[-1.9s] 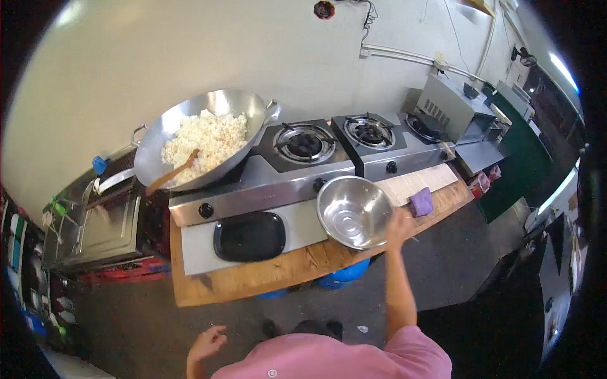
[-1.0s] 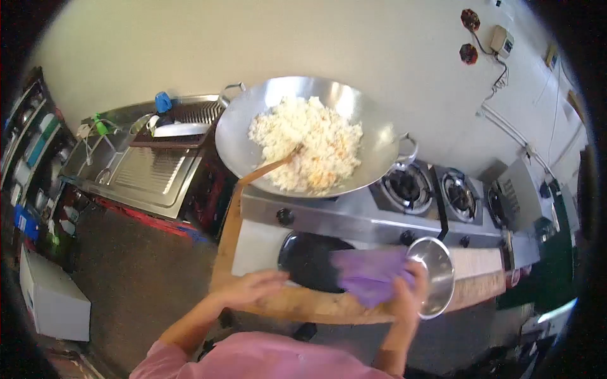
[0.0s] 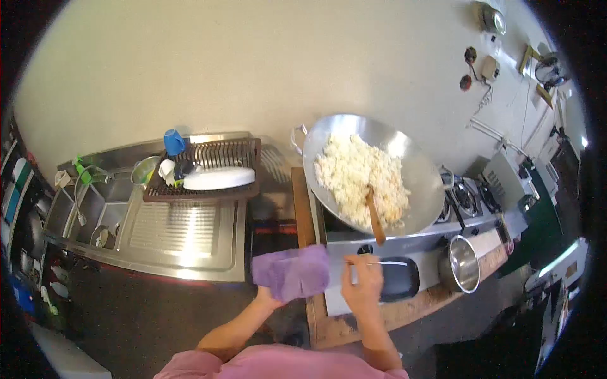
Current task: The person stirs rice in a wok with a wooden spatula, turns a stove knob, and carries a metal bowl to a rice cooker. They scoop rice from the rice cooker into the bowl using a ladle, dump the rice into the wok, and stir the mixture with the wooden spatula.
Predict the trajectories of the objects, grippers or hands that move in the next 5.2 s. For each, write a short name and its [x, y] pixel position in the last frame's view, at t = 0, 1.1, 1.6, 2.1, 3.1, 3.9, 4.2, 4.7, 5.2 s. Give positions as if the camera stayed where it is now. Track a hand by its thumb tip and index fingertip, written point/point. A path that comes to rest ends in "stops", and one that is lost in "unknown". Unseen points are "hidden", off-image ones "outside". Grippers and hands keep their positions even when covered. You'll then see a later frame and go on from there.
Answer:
purple cloth: [291, 272] [297, 140] stops
wooden spatula: [375, 216] [355, 192] [358, 195] [379, 158] [404, 179] [380, 171] [410, 182] [375, 175] [410, 220]
left hand: [274, 254]/[296, 250] [301, 138]/[294, 132] [301, 145]/[297, 142] [301, 146]/[298, 142] [300, 145]/[296, 139] [298, 147]/[296, 142] [300, 144]/[299, 141] [300, 145]/[294, 141] [300, 144]/[294, 139]
right hand: [349, 264]/[352, 250] [361, 209]/[362, 203] [364, 203]/[360, 192] [398, 172]/[385, 161] [407, 201]/[404, 187] [386, 179]/[378, 167] [429, 191]/[421, 185] [381, 181]/[374, 171] [425, 218]/[430, 220]

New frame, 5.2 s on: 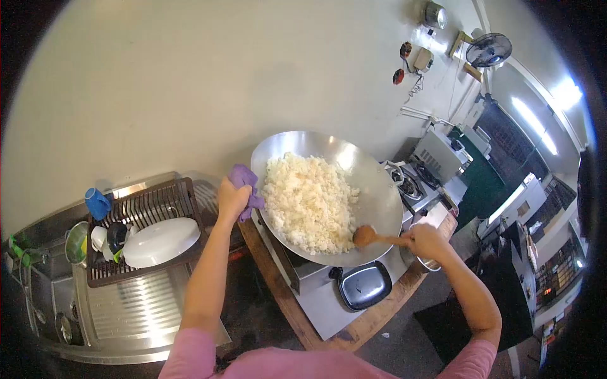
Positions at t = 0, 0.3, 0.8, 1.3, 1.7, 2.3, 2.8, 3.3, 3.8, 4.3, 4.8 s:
wooden spatula: [381, 239] [341, 222] [355, 189] [325, 218] [345, 181] [334, 199] [351, 202] [378, 203] [340, 192] [330, 222] [341, 240]
right hand: [401, 240]/[404, 238] [342, 216]/[348, 222] [378, 204]/[377, 198] [324, 216]/[328, 216] [362, 193]/[373, 194] [340, 196]/[340, 188] [363, 212]/[355, 201] [394, 210]/[399, 209] [354, 205]/[349, 195] [358, 236]/[353, 228] [373, 257]/[356, 238]

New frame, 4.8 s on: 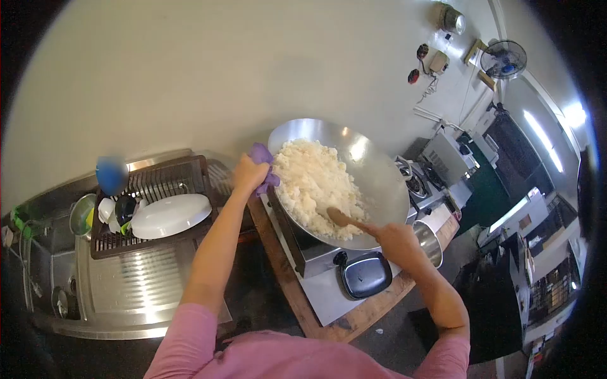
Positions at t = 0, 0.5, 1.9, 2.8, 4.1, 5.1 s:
wooden spatula: [352, 223] [330, 203] [288, 184] [349, 193] [355, 176] [383, 179]
right hand: [381, 241]/[366, 221] [367, 238]/[351, 216] [299, 201]/[300, 201] [370, 201]/[367, 192] [396, 194]/[384, 180] [408, 191]/[404, 186]

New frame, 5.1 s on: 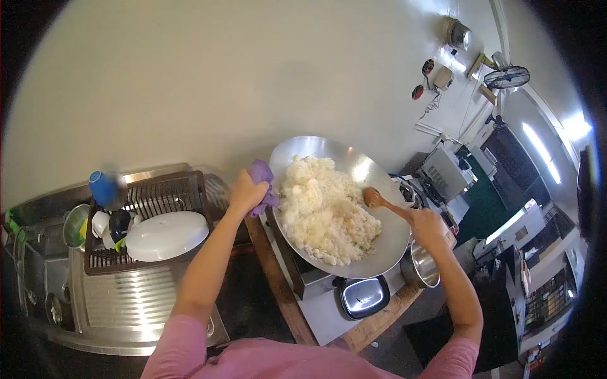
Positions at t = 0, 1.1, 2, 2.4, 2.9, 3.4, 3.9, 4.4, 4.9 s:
purple cloth: [263, 183] [262, 184] [261, 183] [258, 182] [261, 182] [252, 197] [332, 324] [328, 334] [328, 334]
wooden spatula: [386, 204] [310, 212] [334, 208] [346, 261] [364, 192] [364, 239] [371, 268] stops
left hand: [262, 184]/[249, 176] [265, 182]/[250, 174] [264, 184]/[254, 177] [259, 180]/[253, 172] [269, 172]/[260, 170] [257, 184]/[244, 169] [334, 331]/[338, 317] [346, 291]/[345, 284] [346, 290]/[354, 283]
right hand: [413, 219]/[408, 214] [340, 235]/[336, 226] [345, 219]/[347, 221] [379, 278]/[382, 280] [384, 201]/[385, 203] [381, 259]/[382, 258] [398, 367]/[393, 377] outside outside

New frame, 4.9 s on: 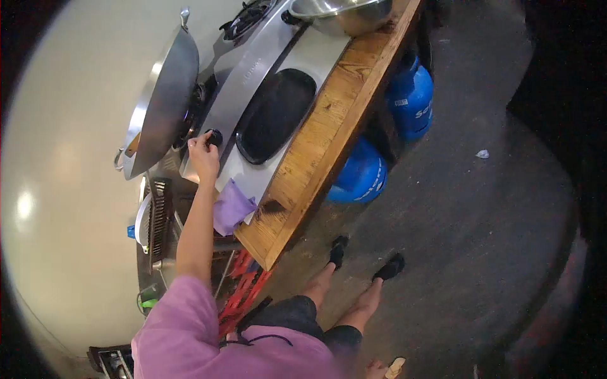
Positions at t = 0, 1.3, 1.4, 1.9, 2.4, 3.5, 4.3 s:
black stove knob: [213, 138] [213, 137] [213, 137] [214, 137] [213, 137] [214, 138] [184, 130]
left hand: [211, 146]/[208, 133] [212, 133]/[216, 143] [214, 133]/[217, 143] [213, 134]/[217, 144] [206, 136]/[217, 143] [209, 135]/[216, 144] [278, 68]/[284, 65]
right hand: [377, 361]/[373, 364] [378, 353]/[371, 357] [378, 352]/[371, 356] [378, 353]/[372, 355] [378, 351]/[373, 354] [380, 352]/[375, 354] [438, 324]/[431, 334]

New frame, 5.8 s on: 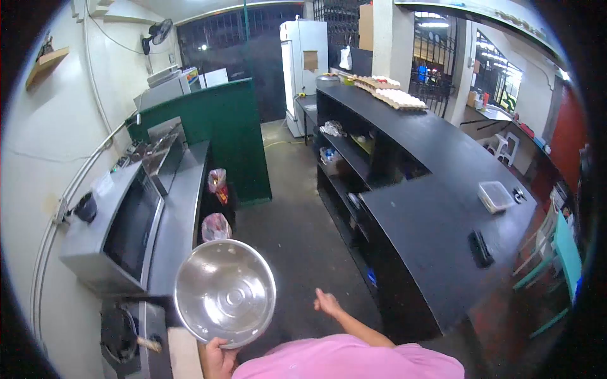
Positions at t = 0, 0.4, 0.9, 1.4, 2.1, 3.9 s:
metal bowl: [226, 293] [247, 177] [277, 126] [281, 99] [260, 92] [223, 124]
left hand: [222, 341]/[224, 325] [237, 216]/[243, 214] [270, 148]/[273, 152] [274, 113]/[276, 117] [261, 103]/[260, 106] [226, 128]/[226, 129]
right hand: [317, 291]/[316, 306] [335, 242]/[336, 251] [336, 174]/[335, 178] [304, 118]/[303, 121] [286, 85]/[285, 87] [236, 98]/[237, 99]

